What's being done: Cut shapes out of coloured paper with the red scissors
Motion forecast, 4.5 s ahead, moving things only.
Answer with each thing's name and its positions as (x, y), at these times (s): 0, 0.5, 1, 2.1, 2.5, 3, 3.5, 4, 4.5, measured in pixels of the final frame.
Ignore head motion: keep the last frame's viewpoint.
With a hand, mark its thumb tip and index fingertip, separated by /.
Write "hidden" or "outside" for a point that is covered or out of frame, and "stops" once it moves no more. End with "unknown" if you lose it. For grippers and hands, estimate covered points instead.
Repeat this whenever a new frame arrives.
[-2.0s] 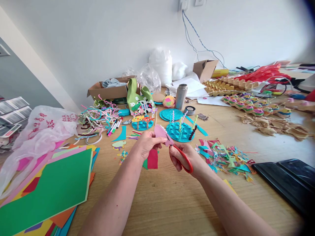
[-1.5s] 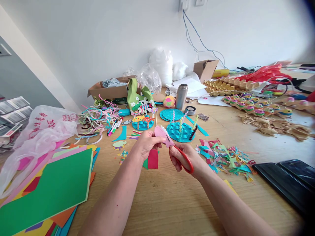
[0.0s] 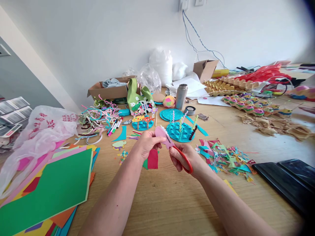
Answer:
pink paper piece: (161, 134) (162, 135) (162, 135) (162, 136) (163, 136) (163, 136) (163, 137) (164, 140) (165, 139)
left hand: (168, 139)/(164, 139) (168, 140)/(164, 140) (168, 140)/(165, 140) (167, 140)/(165, 141) (167, 141)/(164, 141) (167, 141)/(165, 142) (168, 141)/(167, 142) (167, 134)/(163, 131) (166, 136)/(164, 131)

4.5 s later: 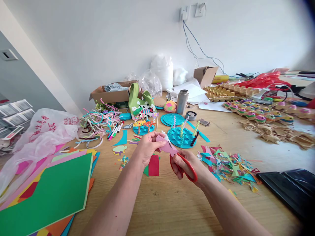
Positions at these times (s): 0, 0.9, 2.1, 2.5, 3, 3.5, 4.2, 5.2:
pink paper piece: (167, 146) (167, 148) (169, 144) (170, 142) (172, 145) (173, 145) (176, 143) (178, 143)
left hand: (168, 142)/(165, 137) (169, 147)/(166, 138) (168, 141)/(164, 136) (168, 140)/(163, 135) (172, 143)/(169, 142) (174, 142)/(172, 144) (177, 140)/(174, 143) (177, 141)/(176, 144)
right hand: (170, 156)/(175, 166) (170, 158)/(175, 168) (173, 153)/(174, 164) (174, 152)/(172, 165) (175, 150)/(176, 166) (176, 149)/(175, 165) stops

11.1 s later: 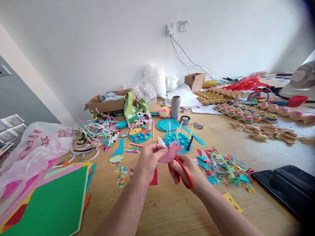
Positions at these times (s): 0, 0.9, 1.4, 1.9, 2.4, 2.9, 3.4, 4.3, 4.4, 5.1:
right hand: (165, 162)/(171, 166) (166, 163)/(171, 168) (166, 163)/(172, 169) (165, 163)/(172, 169) (168, 162)/(172, 169) (164, 165)/(171, 170) (164, 165)/(171, 169) (166, 161)/(171, 169) (165, 161)/(171, 169) (165, 162)/(174, 175)

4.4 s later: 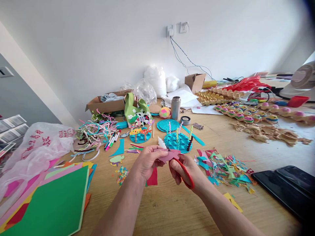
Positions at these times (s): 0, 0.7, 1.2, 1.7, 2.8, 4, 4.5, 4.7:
pink paper piece: (168, 155) (166, 153) (165, 152) (164, 153) (164, 152) (163, 149) stops
right hand: (165, 161)/(171, 168) (165, 162)/(174, 174) stops

